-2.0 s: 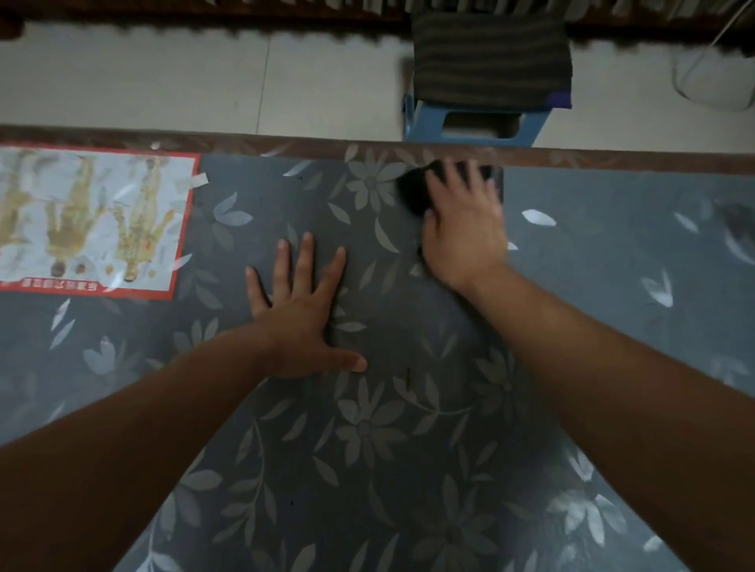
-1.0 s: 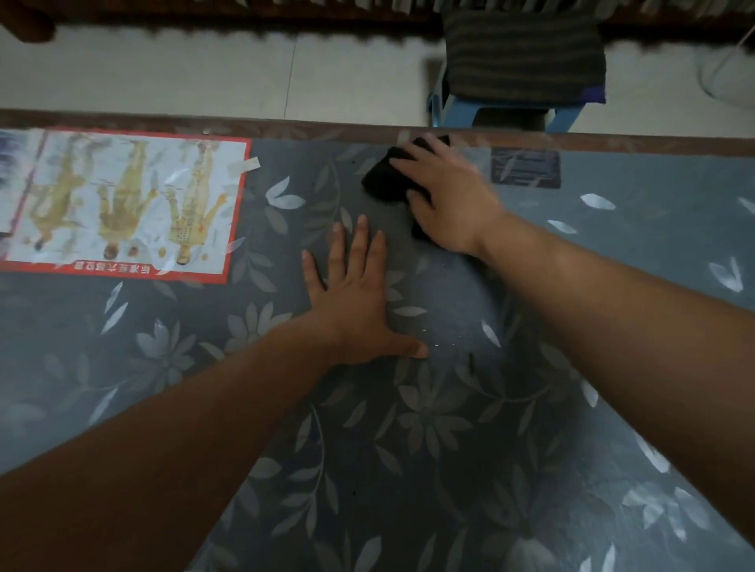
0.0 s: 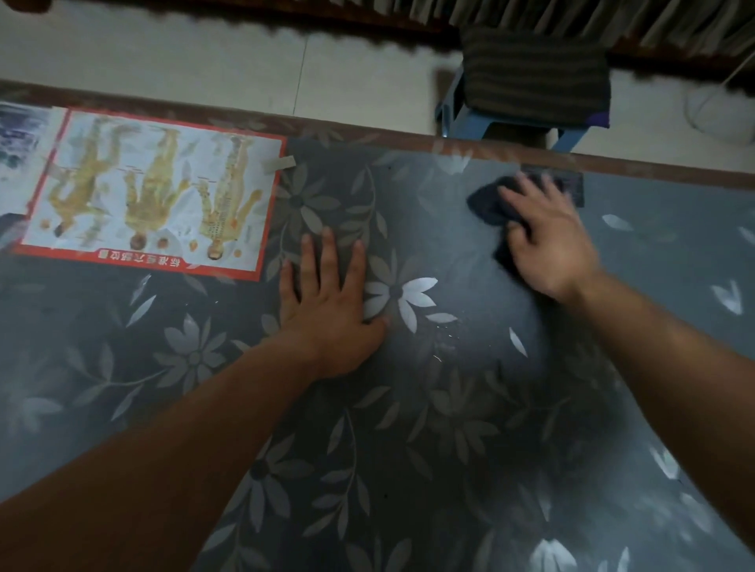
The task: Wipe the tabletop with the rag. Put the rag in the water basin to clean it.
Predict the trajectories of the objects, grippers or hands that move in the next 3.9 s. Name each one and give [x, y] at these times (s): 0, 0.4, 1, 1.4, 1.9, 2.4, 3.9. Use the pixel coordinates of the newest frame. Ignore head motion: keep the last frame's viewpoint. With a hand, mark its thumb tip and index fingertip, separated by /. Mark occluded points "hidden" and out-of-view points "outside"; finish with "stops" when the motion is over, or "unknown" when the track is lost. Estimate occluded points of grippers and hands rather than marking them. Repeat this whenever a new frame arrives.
black rag: [513, 206] [559, 262] [419, 293] [546, 355] [456, 403] [436, 474] outside
left hand: [386, 311]/[357, 235] [389, 313]/[360, 236] [361, 308]/[360, 247] [388, 398]/[394, 349] [392, 416]/[399, 361] [388, 484]/[377, 415] outside
right hand: [513, 224]/[504, 190] [554, 287]/[549, 247] [416, 327]/[406, 277] [535, 380]/[533, 331] [455, 441]/[449, 384] [442, 516]/[422, 453] outside

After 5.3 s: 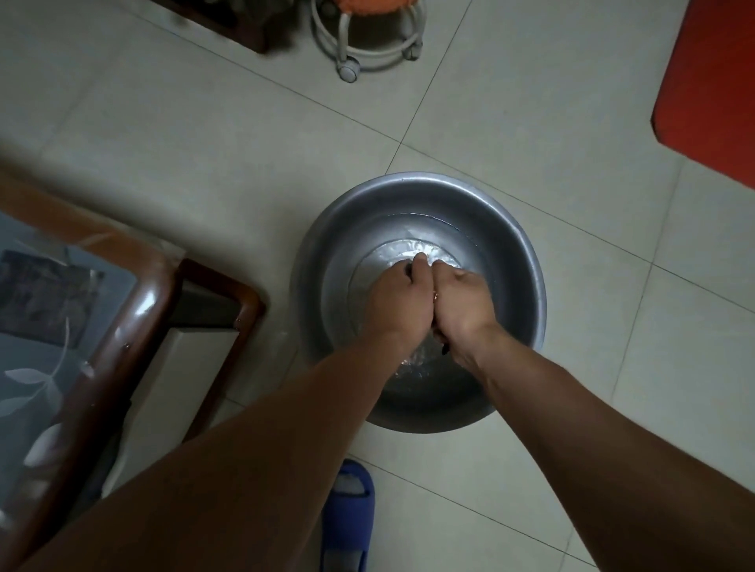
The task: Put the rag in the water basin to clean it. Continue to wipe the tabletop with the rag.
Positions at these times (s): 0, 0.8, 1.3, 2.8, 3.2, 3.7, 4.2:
black rag: [427, 295] [429, 280] [422, 280] outside outside outside outside
left hand: [417, 253]/[431, 287] [440, 245]/[439, 279] [420, 251]/[431, 285] outside outside outside outside
right hand: [433, 265]/[416, 292] [443, 246]/[413, 267] [435, 270]/[427, 283] outside outside outside outside

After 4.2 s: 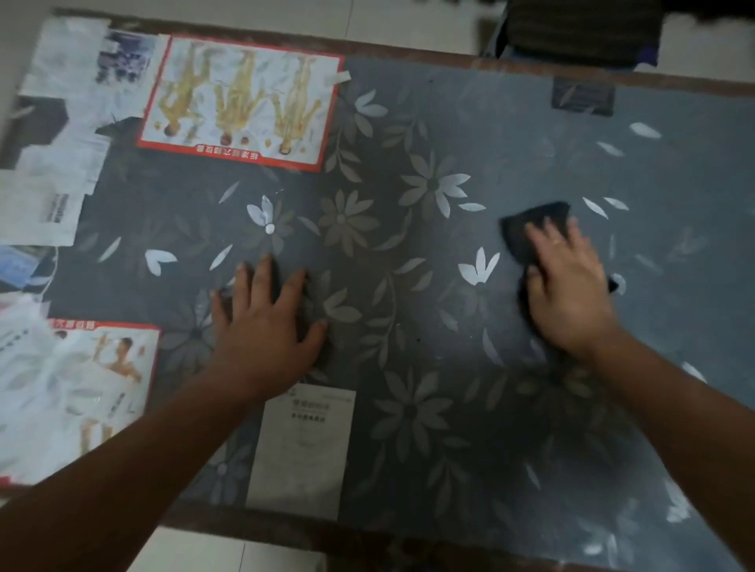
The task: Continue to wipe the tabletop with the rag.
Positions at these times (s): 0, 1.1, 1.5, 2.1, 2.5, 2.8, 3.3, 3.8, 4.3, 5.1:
black rag: [546, 245] [425, 297] [546, 338] [521, 355] [419, 385] [342, 440] [389, 453] [269, 434] [225, 407] [273, 284]
left hand: [324, 317]/[301, 263] [306, 328]/[302, 284] [326, 367]/[321, 310] [336, 396]/[346, 327] [324, 363]/[344, 323] [325, 374]/[348, 335] [288, 423]/[290, 362] [220, 379]/[244, 335] [177, 339]/[192, 288] [190, 338]/[197, 290]
right hand: [536, 270]/[533, 227] [401, 315]/[419, 268] [540, 362]/[547, 318] [499, 371]/[520, 329] [431, 412]/[429, 370] [318, 490]/[313, 435] [363, 502]/[365, 442] [241, 475]/[247, 415] [237, 453]/[214, 394] [262, 312]/[267, 264]

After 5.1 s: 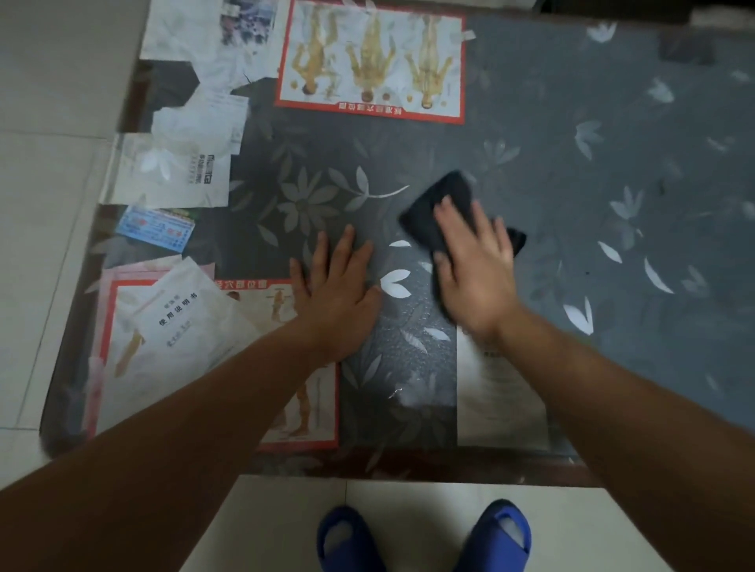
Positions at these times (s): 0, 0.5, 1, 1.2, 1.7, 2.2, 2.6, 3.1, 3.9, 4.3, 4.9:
black rag: [454, 222] [470, 127] [504, 70] [544, 59] [514, 24] [542, 11] [512, 40] [549, 31] [431, 47] [423, 110] [411, 61]
left hand: [377, 281]/[370, 236] [395, 165]/[368, 108] [400, 107]/[359, 55] [399, 106]/[359, 52] [398, 113]/[359, 47] [408, 111]/[356, 47] [416, 116]/[355, 39] [425, 109]/[364, 51] [398, 137]/[361, 46] [376, 128]/[354, 51] [356, 153]/[340, 78]
right hand: [444, 251]/[443, 204] [452, 152]/[454, 109] [486, 96]/[485, 59] [538, 80]/[540, 46] [507, 39]/outside [532, 21]/outside [515, 68]/[507, 34] [541, 54]/[540, 20] [439, 70]/[419, 32] [441, 133]/[412, 110] [409, 83]/[395, 48]

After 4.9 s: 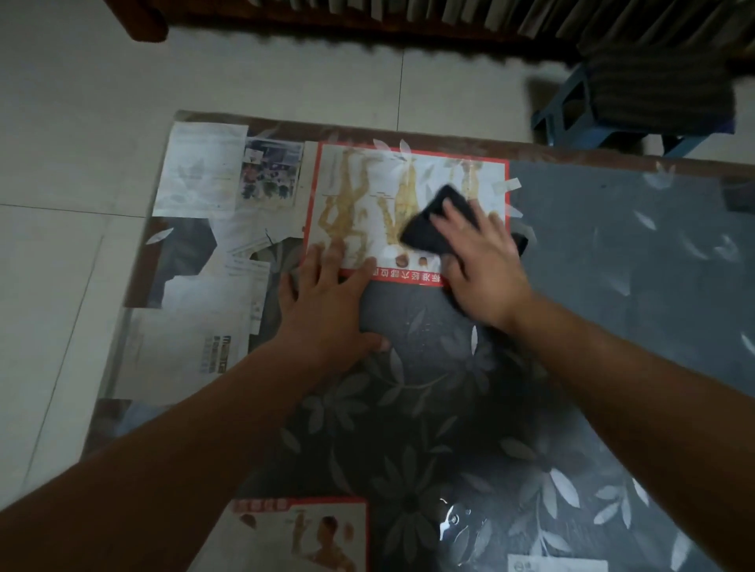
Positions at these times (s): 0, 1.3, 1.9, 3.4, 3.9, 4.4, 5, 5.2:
black rag: [451, 230] [423, 304] [439, 296] [408, 442] [418, 488] [444, 506] [587, 531] outside
left hand: [389, 338]/[371, 251] [357, 400]/[350, 342] [354, 407]/[337, 351] [323, 450]/[340, 393] [319, 455]/[342, 391] [323, 464]/[342, 392] [364, 549]/[384, 485] [369, 548]/[393, 483]
right hand: [448, 254]/[433, 212] [423, 331]/[411, 287] [442, 329]/[420, 285] [408, 488]/[397, 428] [421, 540]/[406, 478] [443, 558]/[435, 491] outside/[577, 506] outside/[571, 566]

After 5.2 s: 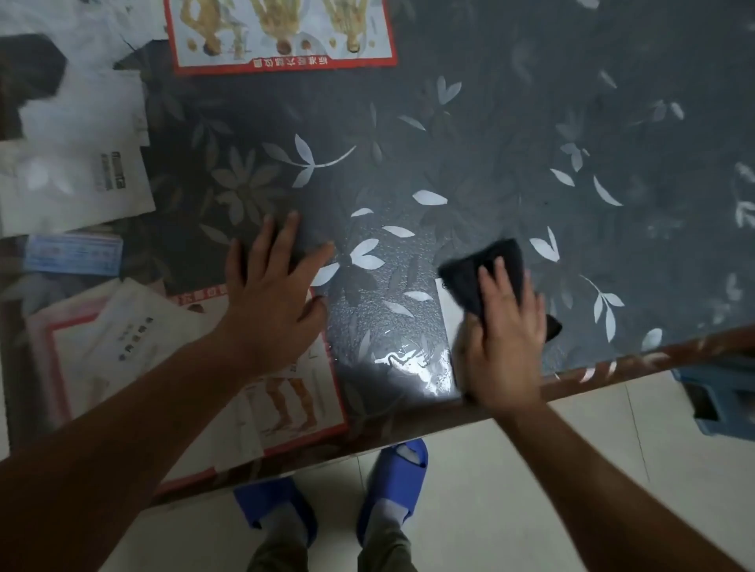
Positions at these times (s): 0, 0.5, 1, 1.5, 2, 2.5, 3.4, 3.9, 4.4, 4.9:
black rag: [490, 285] [397, 292] [501, 296] [543, 292] [345, 241] [260, 244] [221, 334] [198, 436] [335, 369] [121, 447]
left hand: [318, 300]/[327, 246] [310, 280]/[332, 239] [317, 307]/[325, 248] [335, 311]/[338, 252] [200, 293]/[204, 238] [144, 345]/[151, 290] [128, 342]/[154, 294] [113, 349]/[145, 301] [71, 433]/[97, 365] [9, 428]/[65, 357]
right hand: [475, 317]/[485, 268] [373, 330]/[384, 276] [490, 327]/[501, 281] [530, 318]/[542, 273] [338, 275]/[331, 223] [253, 278]/[249, 224] [237, 351]/[219, 318] [245, 400]/[221, 354] [299, 398]/[310, 343] [56, 498]/[69, 441]

